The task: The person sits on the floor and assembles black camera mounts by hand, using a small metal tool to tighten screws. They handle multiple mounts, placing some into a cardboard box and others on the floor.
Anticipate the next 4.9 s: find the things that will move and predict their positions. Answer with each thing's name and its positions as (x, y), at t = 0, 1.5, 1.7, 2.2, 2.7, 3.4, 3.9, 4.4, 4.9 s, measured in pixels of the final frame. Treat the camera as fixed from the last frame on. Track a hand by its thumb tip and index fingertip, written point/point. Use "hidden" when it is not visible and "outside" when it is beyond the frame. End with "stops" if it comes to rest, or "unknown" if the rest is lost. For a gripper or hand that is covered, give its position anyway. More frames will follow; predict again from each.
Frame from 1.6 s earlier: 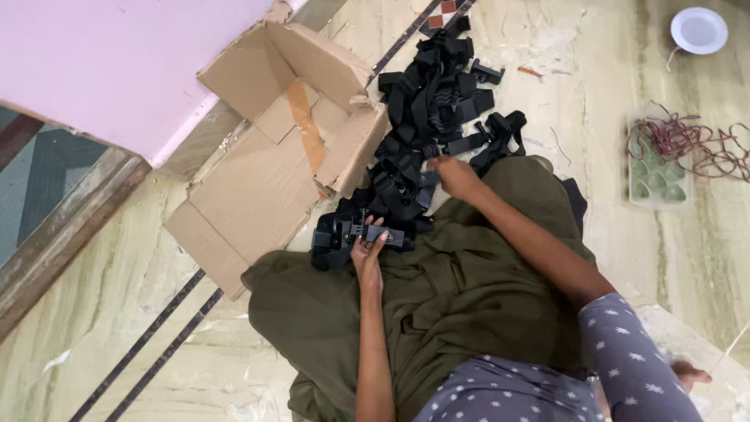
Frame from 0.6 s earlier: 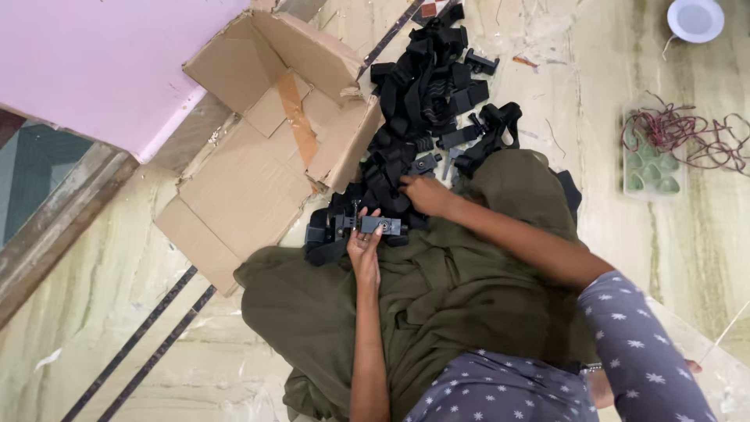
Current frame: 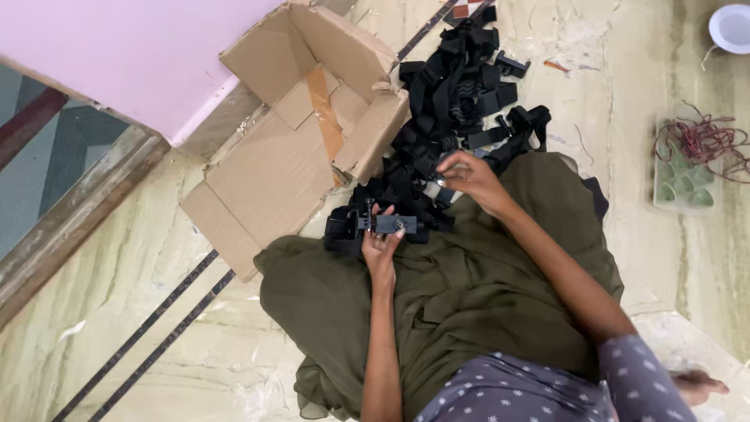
black head-strap mount with phone clamp: (373, 227) (378, 228) (379, 226) (377, 229) (374, 227) (377, 230) (441, 261) (472, 304) (413, 240)
left hand: (399, 231)/(377, 207) (415, 236)/(396, 212) (417, 235)/(398, 209) (413, 234)/(391, 208) (407, 229)/(389, 209) (399, 234)/(396, 219) (468, 292)/(465, 261) (460, 292)/(486, 280) (368, 235)/(393, 224)
right hand: (445, 184)/(443, 173) (420, 230)/(420, 217) (419, 233)/(418, 221) (425, 231)/(415, 222) (426, 229)/(417, 217) (426, 221)/(424, 193) (470, 238)/(403, 246) (438, 268)/(411, 317) (421, 208)/(403, 232)

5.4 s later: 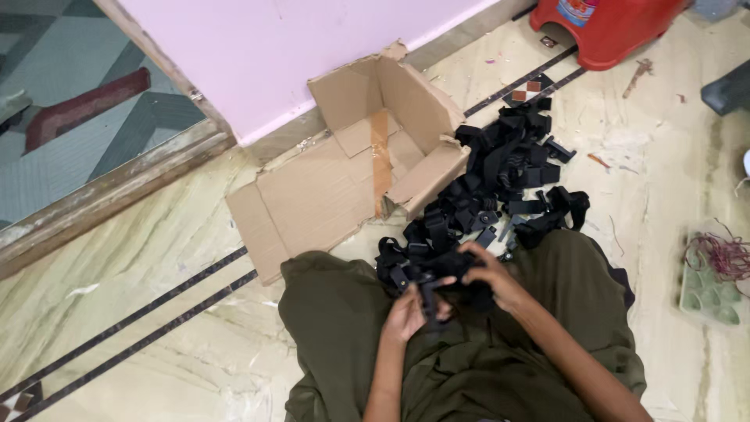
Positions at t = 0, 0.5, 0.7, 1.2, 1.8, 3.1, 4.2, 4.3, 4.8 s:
black head-strap mount with phone clamp: (443, 285) (440, 279) (453, 274) (421, 205) (378, 121) stops
black head-strap mount with phone clamp: (393, 263) (393, 263) (393, 263) (393, 263) (396, 265) (384, 262) (443, 258) (439, 261) (424, 259)
left hand: (411, 284)/(446, 284) (426, 276)/(421, 286) (445, 277)/(438, 283) (390, 263)/(427, 257) (398, 268)/(421, 265) (381, 268)/(380, 266) (467, 292)/(476, 277) (460, 292)/(469, 277) (411, 272)/(415, 247)
right hand: (466, 278)/(461, 251) (435, 306)/(451, 253) (444, 290)/(463, 250) (437, 207)/(442, 201) (467, 187)/(466, 178) (461, 287)/(455, 276) (471, 275)/(465, 265) (466, 283)/(458, 273) (465, 280)/(461, 277)

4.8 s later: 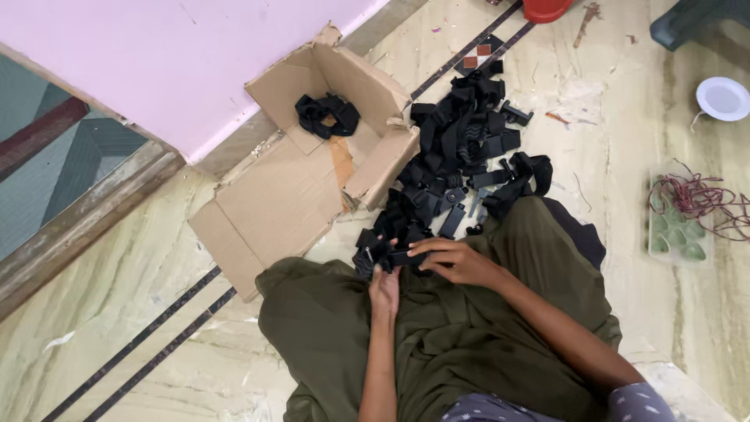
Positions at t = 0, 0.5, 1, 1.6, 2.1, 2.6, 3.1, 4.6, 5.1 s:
right hand: (427, 268)/(421, 267) (423, 253)/(420, 243) (421, 251)/(427, 259) (427, 252)/(421, 243) (424, 250)/(418, 244) (421, 256)/(419, 230) (427, 248)/(422, 232) stops

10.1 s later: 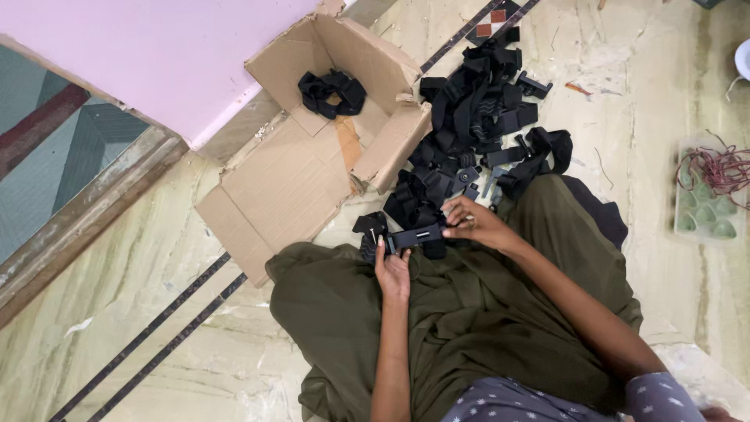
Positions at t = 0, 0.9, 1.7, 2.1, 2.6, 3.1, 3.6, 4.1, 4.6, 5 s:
right hand: (448, 232)/(446, 212) (446, 229)/(442, 213) (448, 226)/(441, 214) (451, 224)/(446, 219) (448, 228)/(447, 226) (447, 232)/(447, 220) (448, 224)/(449, 211) (453, 211)/(446, 214) (449, 220)/(443, 219) (446, 221)/(441, 209)

